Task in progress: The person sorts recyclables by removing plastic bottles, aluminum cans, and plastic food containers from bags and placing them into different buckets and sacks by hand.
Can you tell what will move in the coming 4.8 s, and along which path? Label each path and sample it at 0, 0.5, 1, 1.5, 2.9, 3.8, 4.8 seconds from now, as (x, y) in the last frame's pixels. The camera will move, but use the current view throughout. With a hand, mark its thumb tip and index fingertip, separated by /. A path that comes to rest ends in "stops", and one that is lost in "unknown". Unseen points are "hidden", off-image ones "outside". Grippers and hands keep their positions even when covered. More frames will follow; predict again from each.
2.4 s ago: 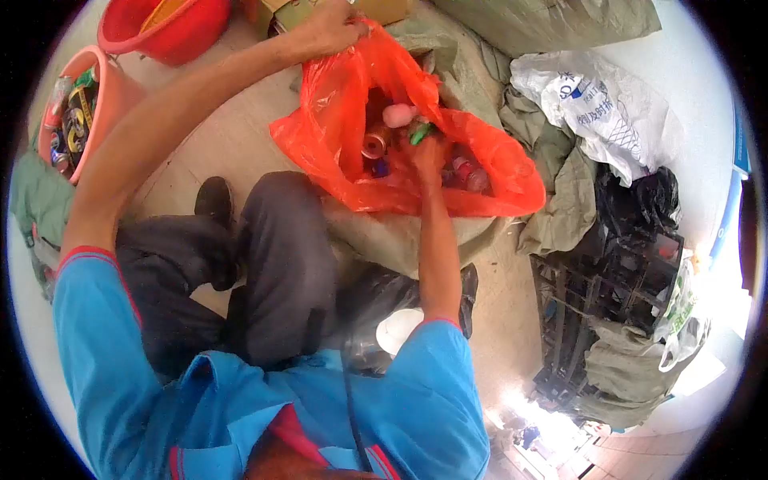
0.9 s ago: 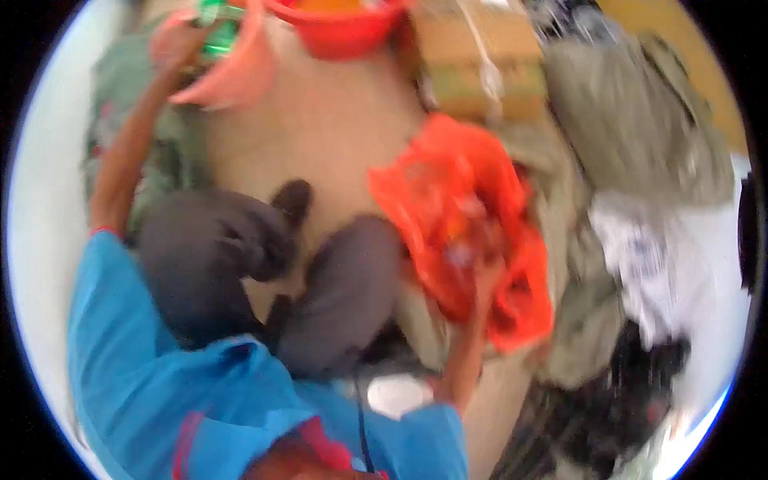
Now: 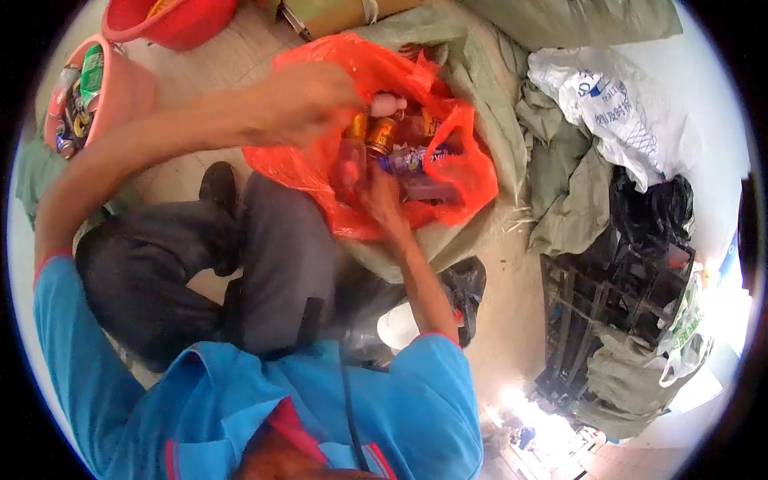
red plastic bag: (370, 134) (390, 184) (385, 202) (397, 194) (391, 178) (391, 178) (408, 160)
clear plastic food container: (352, 168) (467, 286) (409, 332) hidden (473, 315) (430, 333) (418, 330)
blue-label plastic bottle: (414, 160) (414, 160) (414, 160) (414, 160) (403, 118) (397, 135) (406, 67)
left hand: (328, 117)/(347, 102) (372, 202)/(370, 189) (397, 265)/(394, 238) (391, 273)/(406, 253) (385, 135)/(393, 116) (379, 151)/(392, 116) (385, 86)/(386, 54)
right hand: (362, 176)/(368, 171) (468, 307)/(479, 306) (402, 347)/(409, 345) (454, 341)/(458, 340) (474, 329)/(477, 322) (441, 337)/(437, 341) (494, 136)/(503, 130)

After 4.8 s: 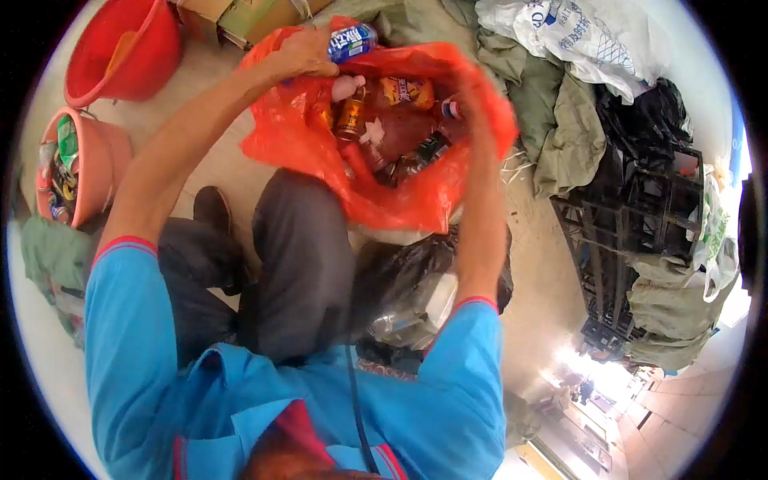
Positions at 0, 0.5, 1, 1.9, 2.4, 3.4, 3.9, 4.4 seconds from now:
blue-label plastic bottle: (348, 43) (349, 33) outside (75, 321) (67, 288) (67, 288) hidden hidden
orange-label plastic bottle: (406, 92) (382, 82) (370, 94) (253, 53) (110, 109) (108, 331) hidden hidden
green woven sack of bottles: (58, 270) (58, 270) (58, 270) (58, 270) (58, 270) (55, 349) hidden hidden
left hand: (331, 65)/(325, 37) (334, 57)/(324, 27) (298, 20)/outside (69, 325)/(75, 318) (102, 335)/(105, 347) (114, 403)/(115, 397) unknown
right hand: (454, 78)/(462, 71) (388, 88)/(391, 67) (372, 108)/(381, 101) (308, 39)/outside (127, 81)/(133, 46) unknown

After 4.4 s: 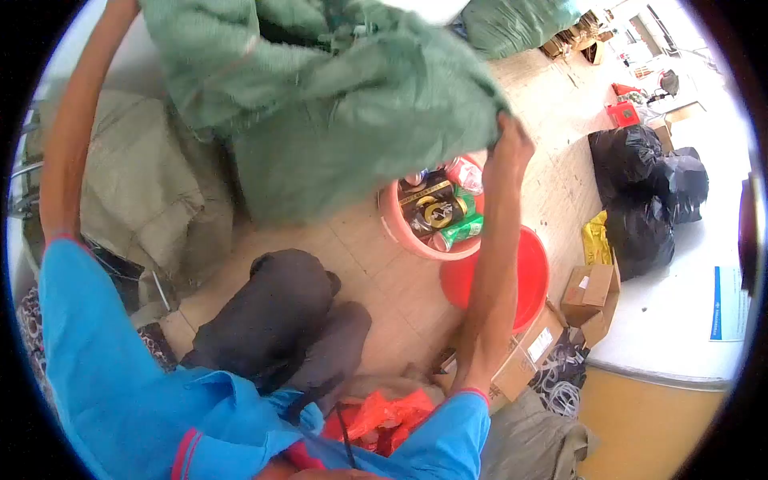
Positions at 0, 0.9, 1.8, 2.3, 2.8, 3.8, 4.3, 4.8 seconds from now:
red plastic bag: (378, 422) (378, 422) (378, 422) (378, 422) (378, 422) (378, 422) (378, 422) (358, 443)
green woven sack of bottles: (335, 115) (357, 140) (350, 121) (364, 138) (385, 136) (335, 147) (358, 214) (358, 214)

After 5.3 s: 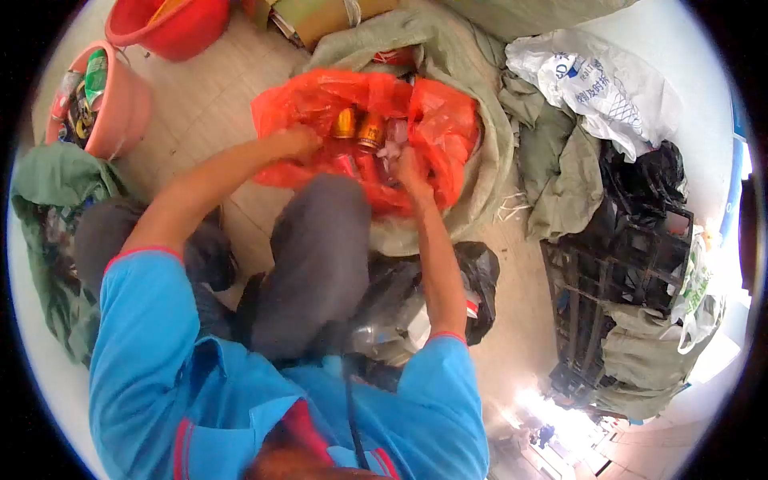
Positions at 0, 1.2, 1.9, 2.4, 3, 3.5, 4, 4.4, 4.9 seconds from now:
red-label clear bottle: (394, 150) (407, 71) (24, 275) (48, 294) (60, 260) stops
gold drink can: (371, 131) (371, 131) (368, 134) (353, 139) outside hidden hidden hidden hidden
gold drink can: (344, 124) (344, 124) (344, 124) (344, 124) (344, 124) (344, 124) (347, 126) (374, 129) (375, 133)
small white plastic bottle: hidden hidden hidden hidden hidden (378, 125) (378, 125) (376, 133) (374, 144)
left hand: (312, 161)/(307, 153) (402, 108)/(399, 84) unknown
right hand: (390, 152)/(392, 142) (419, 83)/(425, 80) (354, 134)/(362, 119) (345, 142)/(355, 130) outside (355, 125)/(360, 132) (335, 131)/(358, 111) (364, 145)/(385, 117) (363, 143)/(374, 114)

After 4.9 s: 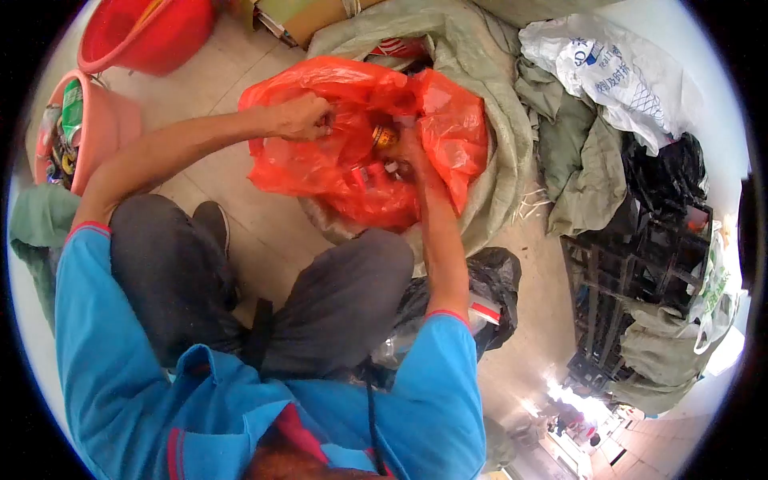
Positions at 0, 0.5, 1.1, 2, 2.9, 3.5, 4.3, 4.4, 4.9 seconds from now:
gold drink can: (385, 138) (370, 185) (420, 173) outside hidden hidden hidden hidden hidden
small white plastic bottle: (385, 146) (383, 158) (392, 156) (153, 49) (44, 169) hidden hidden hidden hidden
silver and red can: (366, 178) (366, 178) (366, 178) hidden hidden hidden (363, 191) (365, 194) (359, 138)
left hand: (326, 129)/(326, 126) (386, 159)/(386, 147) (375, 154)/(394, 137) (98, 48)/(119, 30) (28, 184)/(29, 170) (44, 168)/(44, 161) (355, 191)/(355, 183) (351, 203)/(350, 197) (347, 138)/(348, 133)
right hand: (372, 151)/(382, 116) (366, 201)/(377, 159) (426, 168)/(422, 164) unknown

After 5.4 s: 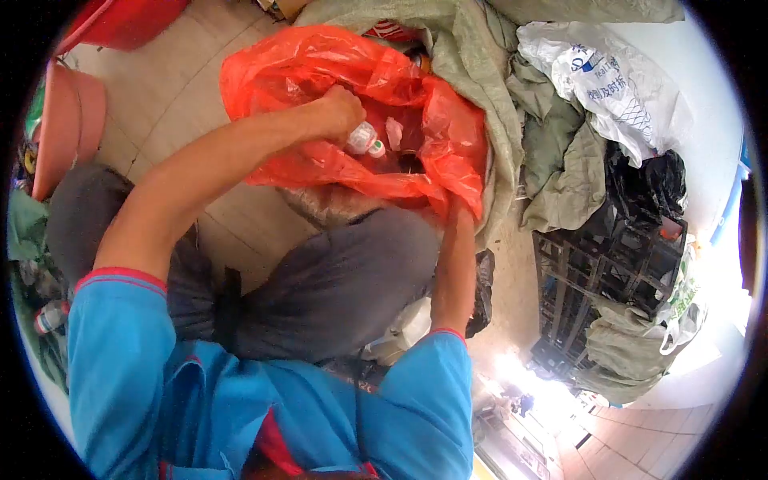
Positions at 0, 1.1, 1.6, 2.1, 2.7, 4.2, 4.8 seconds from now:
red plastic bag: (360, 118) (344, 131) stops
silver and red can: (360, 137) (422, 98) hidden hidden hidden hidden hidden
large green-label water bottle: hidden (392, 178) (389, 175) (406, 145) (431, 83) (43, 315) hidden
bunch of black and gold cans: hidden hidden hidden hidden (383, 189) (376, 162) hidden
left hand: (334, 142)/(340, 124) (405, 105)/(398, 89) unknown

